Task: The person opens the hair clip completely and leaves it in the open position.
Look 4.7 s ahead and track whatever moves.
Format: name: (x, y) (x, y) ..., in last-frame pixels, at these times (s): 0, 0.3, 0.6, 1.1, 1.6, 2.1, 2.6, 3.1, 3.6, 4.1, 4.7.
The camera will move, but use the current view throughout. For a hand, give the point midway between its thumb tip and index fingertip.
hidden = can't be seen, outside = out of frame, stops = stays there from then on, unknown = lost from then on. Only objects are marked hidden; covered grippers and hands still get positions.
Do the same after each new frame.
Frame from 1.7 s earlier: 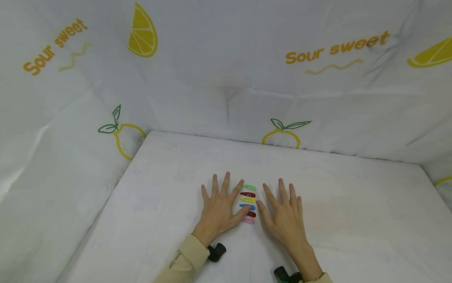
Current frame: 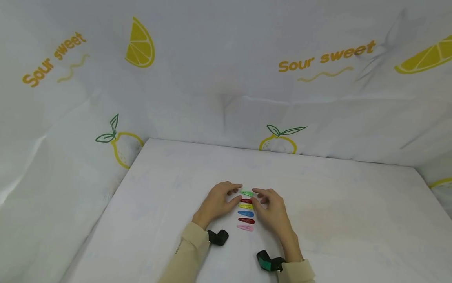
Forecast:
green hair clip: (247, 193) (247, 193) (246, 193) (246, 192) (246, 193) (248, 191) (249, 186) stops
left hand: (247, 193) (248, 193) (248, 193) (248, 193) (248, 194) (249, 193) (253, 190) stops

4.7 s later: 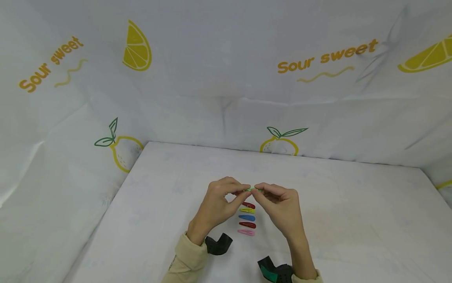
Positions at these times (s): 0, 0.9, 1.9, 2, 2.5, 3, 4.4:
green hair clip: (251, 189) (251, 189) (251, 189) (251, 190) (256, 193) (262, 196) (276, 203)
left hand: (256, 193) (255, 192) (256, 193) (256, 193) (257, 196) (263, 198) (276, 205)
right hand: (258, 192) (257, 192) (258, 192) (258, 192) (261, 197) (269, 199) (283, 207)

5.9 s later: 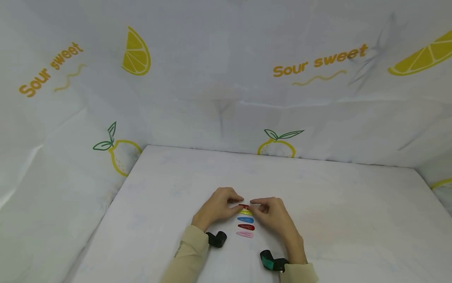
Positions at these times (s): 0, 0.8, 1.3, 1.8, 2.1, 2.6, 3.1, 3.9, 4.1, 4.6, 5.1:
dark red hair clip: (245, 206) (247, 204) (247, 201) (247, 198) (246, 197) stops
right hand: (255, 207) (251, 209) (250, 205) (251, 201) (252, 198) stops

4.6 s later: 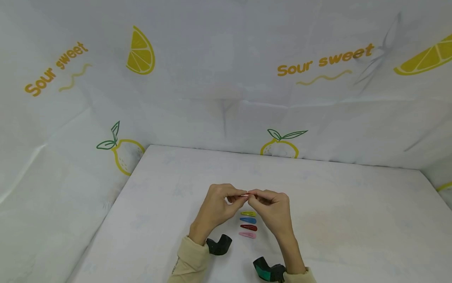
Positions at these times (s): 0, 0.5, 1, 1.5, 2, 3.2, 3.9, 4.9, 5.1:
dark red hair clip: (248, 195) (248, 195) (248, 195) (250, 196) (270, 210) (278, 216) (278, 217) hidden hidden
left hand: (253, 198) (254, 198) (252, 199) (253, 199) (276, 213) (283, 218) (282, 218) (259, 207) (253, 208)
right hand: (254, 196) (254, 197) (254, 198) (257, 202) (278, 214) (288, 221) (287, 220) (274, 215) (264, 213)

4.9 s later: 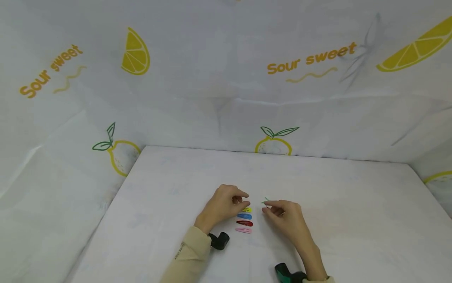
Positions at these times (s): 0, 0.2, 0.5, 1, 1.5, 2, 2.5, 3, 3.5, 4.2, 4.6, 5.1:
yellow hair clip: (246, 210) (246, 210) (246, 210) (244, 209) (245, 208) (246, 208) (245, 200) (245, 198) stops
left hand: (254, 203) (248, 204) (245, 208) (246, 209) (247, 210) (247, 208) (248, 202) (248, 199) stops
right hand: (269, 210) (259, 209) (252, 210) (252, 211) (251, 212) (249, 211) (249, 204) (248, 201) (250, 199) (249, 198) stops

